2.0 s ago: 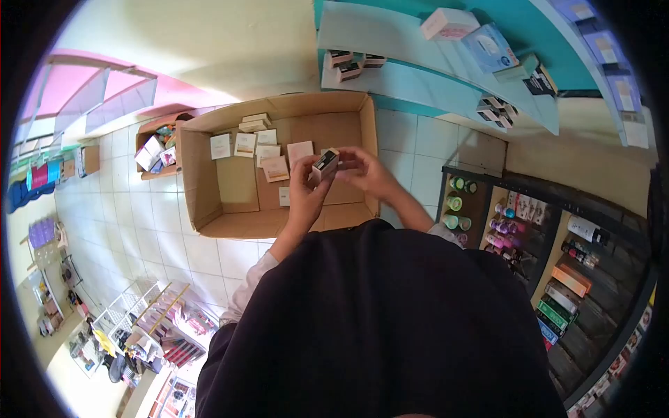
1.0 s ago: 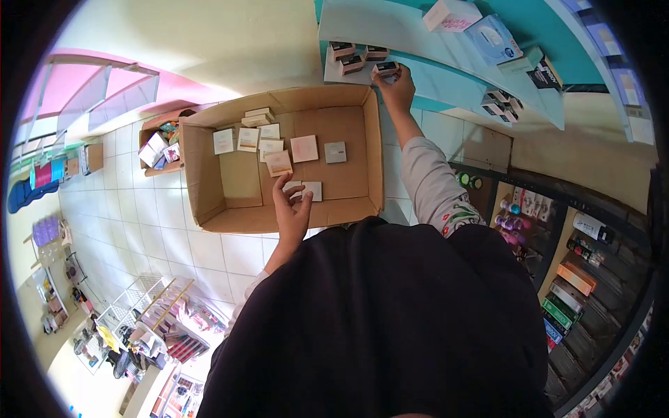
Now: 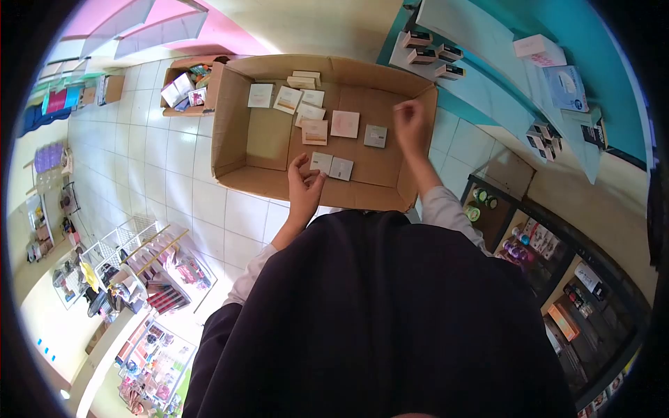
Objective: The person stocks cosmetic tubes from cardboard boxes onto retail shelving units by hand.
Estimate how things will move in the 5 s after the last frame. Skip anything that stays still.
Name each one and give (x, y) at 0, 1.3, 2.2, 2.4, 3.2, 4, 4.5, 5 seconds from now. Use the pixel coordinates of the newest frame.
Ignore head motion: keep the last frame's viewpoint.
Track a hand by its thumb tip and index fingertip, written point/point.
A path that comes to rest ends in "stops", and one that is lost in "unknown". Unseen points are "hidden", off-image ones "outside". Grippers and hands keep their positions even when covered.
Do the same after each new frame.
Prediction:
pale pink square box: (345, 124) (347, 165) (285, 235) (286, 235) (349, 202) (526, 229) (485, 223) (487, 191)
pale green-white square box: (260, 95) (260, 95) (260, 95) (257, 105) (388, 218) (459, 226) (435, 249) (377, 185)
left hand: (323, 174)/(306, 156) (335, 171)/(331, 159) (272, 238)/(269, 226) (272, 238)/(272, 228) (338, 207)/(368, 196) (470, 261)/(473, 240) (442, 277)/(437, 253) (387, 219)/(373, 195)
right hand: (397, 109)/(406, 107) (350, 147)/(345, 140) (265, 111)/(261, 85) (261, 119)/(262, 91) (392, 263)/(401, 205) (534, 269)/(543, 248) (501, 257)/(502, 239) (514, 225)/(511, 209)

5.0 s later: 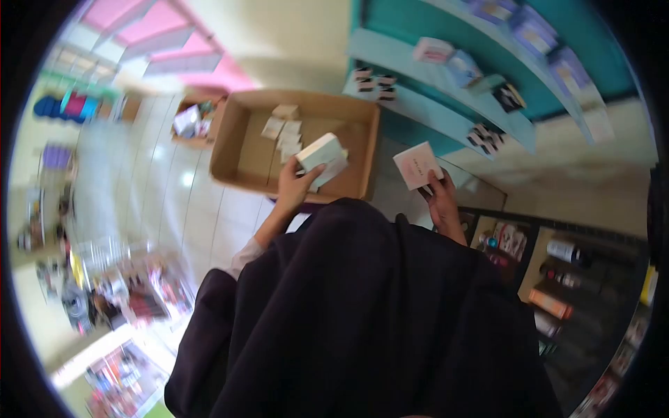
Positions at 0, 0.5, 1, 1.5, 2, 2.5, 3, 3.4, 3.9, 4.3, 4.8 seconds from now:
pale pink square box: (417, 166) (534, 166) (544, 139) (534, 132) stops
pale green-white square box: (321, 157) (361, 46) (360, 30) (356, 36) (358, 40) (356, 33) (358, 37) stops
left hand: (322, 167)/(314, 155) (359, 52)/(348, 38) (359, 36)/(345, 27) (347, 41)/(338, 31) (350, 45)/(347, 35) (354, 46)/(348, 39) stops
right hand: (432, 170)/(431, 165) (533, 174)/(538, 174) (548, 144)/(552, 143) (538, 139)/(542, 138) (530, 141)/(536, 138) (528, 142)/(535, 151) (531, 141)/(538, 139) stops

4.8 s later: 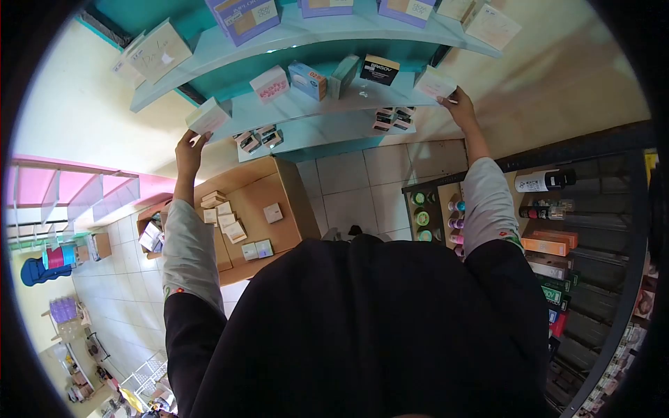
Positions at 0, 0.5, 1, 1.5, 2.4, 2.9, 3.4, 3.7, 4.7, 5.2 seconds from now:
cream box with orange stripe: (234, 232) (234, 232) (234, 232) (234, 232) (234, 232) (234, 232) (234, 232) (234, 232) (232, 222) (259, 207)
cream box with orange stripe: (227, 220) (227, 220) (227, 220) (227, 220) (227, 220) (227, 220) (227, 220) (227, 220) (225, 230) (243, 217)
left hand: (208, 133)/(202, 129) (208, 133)/(202, 128) (206, 136)/(203, 130) (207, 136)/(203, 129) (209, 132)/(201, 127) (192, 183)/(177, 179) (209, 256)/(210, 255) (225, 247)/(216, 241) (226, 235)/(228, 230) (241, 228)/(243, 218)
right hand: (437, 98)/(443, 88) (437, 97)/(446, 91) (439, 96)/(443, 86) (440, 98)/(443, 85) (437, 98)/(448, 92) (429, 150)/(431, 151) (254, 221)/(253, 217) (246, 232)/(242, 213) (231, 219)/(236, 212) (259, 205)/(264, 191)

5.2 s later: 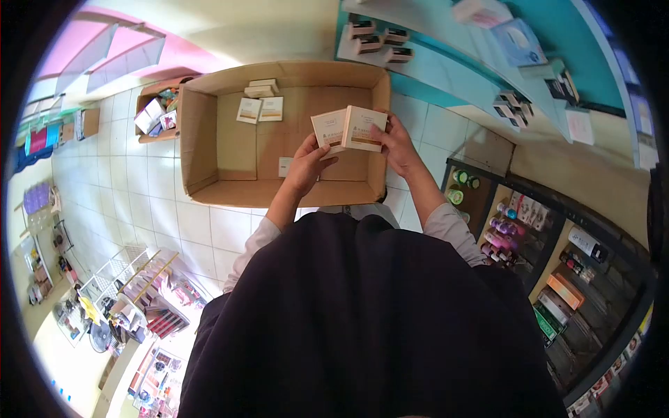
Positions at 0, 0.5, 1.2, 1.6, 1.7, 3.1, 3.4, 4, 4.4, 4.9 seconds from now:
cream box with orange stripe: (365, 129) (450, 129) (439, 68) (435, 68) (442, 70) (437, 66) stops
cream box with orange stripe: (330, 131) (403, 139) (387, 161) (391, 153) (393, 146) (463, 80) (468, 81) stops
cream box with yellow stripe: (271, 109) (271, 109) (271, 109) (271, 109) (271, 109) (271, 109) (271, 109) (271, 109) (270, 110) (334, 117)
cream box with yellow stripe: (249, 111) (249, 111) (249, 111) (249, 111) (249, 111) (249, 111) (249, 111) (249, 111) (249, 111) (278, 127)
left hand: (327, 145)/(329, 131) (404, 150)/(399, 136) (387, 173)/(383, 162) (390, 164)/(386, 151) (392, 159)/(388, 145) (451, 105)/(451, 81) (403, 142)/(402, 121) (255, 129)/(233, 118) (262, 121)/(241, 112) (288, 142)/(274, 131)
right hand: (371, 127)/(375, 110) (455, 131)/(457, 118) (438, 70)/(449, 68) (437, 65)/(454, 64) (444, 74)/(458, 71) (463, 94)/(466, 69) (450, 111)/(458, 99) (284, 124)/(285, 99) (278, 123)/(278, 97) (339, 139)/(351, 105)

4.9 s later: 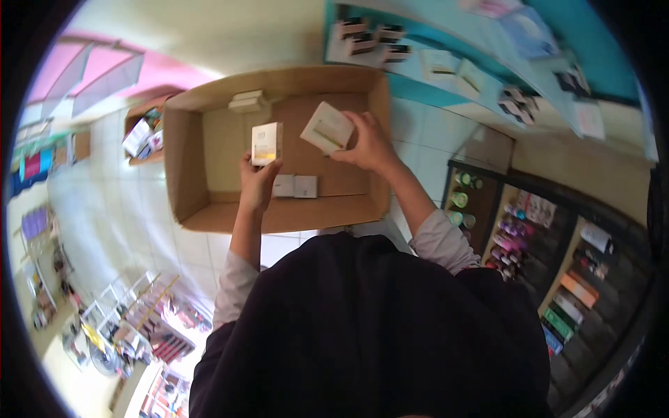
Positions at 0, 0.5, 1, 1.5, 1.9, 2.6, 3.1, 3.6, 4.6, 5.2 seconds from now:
cream box with yellow stripe: (328, 129) (475, 77) (472, 76) (474, 77) (474, 77) (474, 77) (474, 77) (474, 77) (474, 77) hidden
cream box with yellow stripe: (267, 144) (391, 137) (402, 142) (447, 79) (436, 63) stops
cream box with yellow stripe: (246, 106) (246, 106) (246, 106) (246, 106) (246, 106) (246, 106) (246, 106) (257, 110) (481, 121) (471, 78)
cream box with yellow stripe: (249, 96) (249, 96) (249, 96) (249, 96) (249, 96) (249, 96) (249, 96) (262, 102) (393, 160) (397, 178)
left hand: (279, 161)/(263, 148) (410, 167)/(380, 129) (421, 167)/(393, 135) (445, 118)/(423, 94) (425, 161)/(407, 138) (348, 172)/(328, 154) (242, 118)/(233, 97) (250, 115)/(251, 102) (392, 171)/(390, 161) (400, 190)/(392, 180)
right hand: (336, 153)/(347, 113) (483, 96)/(490, 76) (476, 88)/(489, 67) (468, 98)/(471, 86) (455, 74)/(461, 63) (436, 84)/(438, 73) (360, 153)/(356, 137) (343, 154)/(342, 136) (493, 129)/(495, 121) (476, 80)/(493, 70)

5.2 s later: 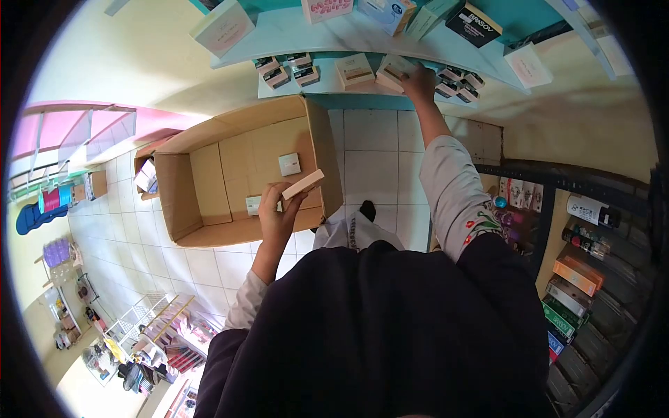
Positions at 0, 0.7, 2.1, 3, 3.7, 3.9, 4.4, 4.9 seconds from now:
cream box with yellow stripe: (303, 185) (311, 174) (338, 137) (348, 70) stops
small silver holographic box: (290, 164) (290, 164) (290, 164) (290, 164) (290, 164) (286, 165) (281, 163) (273, 190)
left hand: (303, 195)/(291, 187) (310, 183)/(299, 176) (326, 147)/(325, 141) (261, 194)/(253, 186) (257, 209)/(251, 194) (272, 206)/(253, 190) (277, 206)/(254, 187) (270, 202)/(258, 193)
right hand: (399, 74)/(416, 58) (395, 84)/(402, 51) (348, 145)/(363, 108) (361, 82)/(342, 51) (286, 169)/(279, 151) (291, 167)/(281, 154) (277, 176)/(283, 150) (264, 191)/(273, 187)

